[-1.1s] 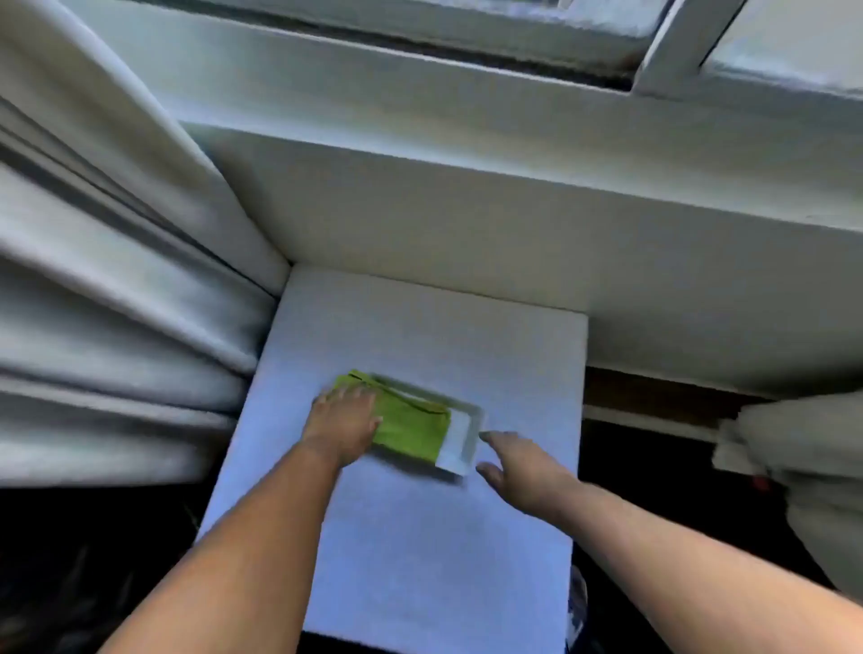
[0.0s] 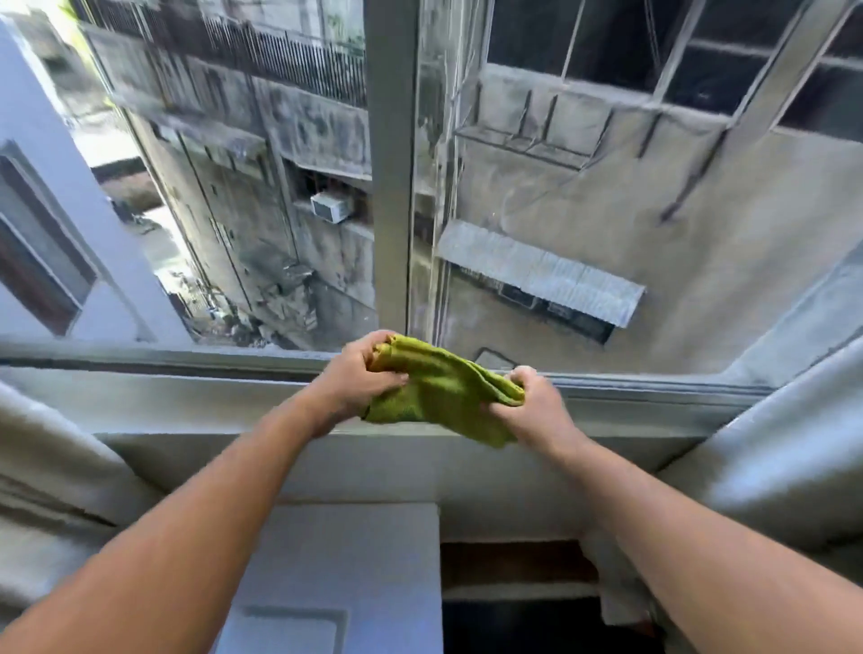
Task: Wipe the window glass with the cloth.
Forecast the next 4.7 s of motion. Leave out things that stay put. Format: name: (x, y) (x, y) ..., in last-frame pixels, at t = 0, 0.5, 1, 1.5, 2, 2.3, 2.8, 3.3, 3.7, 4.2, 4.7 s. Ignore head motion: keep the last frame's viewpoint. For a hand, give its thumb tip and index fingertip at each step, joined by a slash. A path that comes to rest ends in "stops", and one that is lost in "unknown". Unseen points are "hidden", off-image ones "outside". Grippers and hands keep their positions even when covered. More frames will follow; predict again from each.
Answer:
green cloth: (442, 388) outside outside outside outside outside outside outside outside outside outside
left hand: (406, 381)/(413, 353) outside outside outside outside outside outside outside outside outside outside
right hand: (484, 407)/(499, 395) outside outside outside outside outside outside outside outside outside outside

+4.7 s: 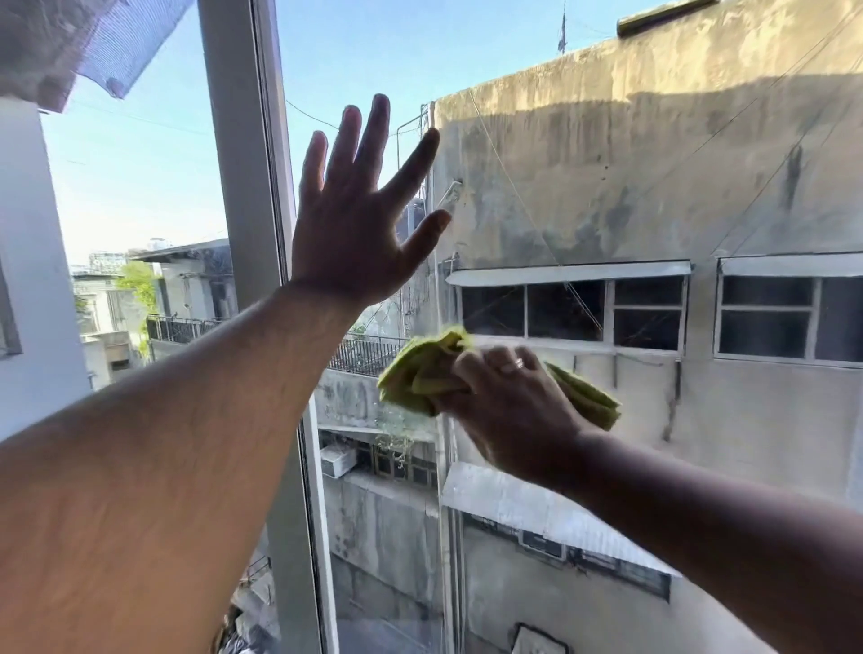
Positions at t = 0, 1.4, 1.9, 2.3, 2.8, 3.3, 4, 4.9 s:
green cloth: (492, 383) (694, 260) (749, 290) (494, 495) (589, 287) (624, 177) (576, 349) (556, 471)
left hand: (443, 207)/(427, 127) (428, 206)/(423, 133) (429, 205)/(421, 131) (496, 237)/(477, 149) (471, 229)/(461, 151) (398, 229)/(375, 154) (404, 233)/(374, 154) (476, 431)/(447, 421)
right hand: (457, 398)/(431, 385) (655, 240)/(678, 196) (706, 287)/(728, 227) (485, 533)/(450, 502) (544, 305)/(544, 244) (578, 172)/(592, 117) (546, 383)/(521, 338) (626, 497)/(626, 469)

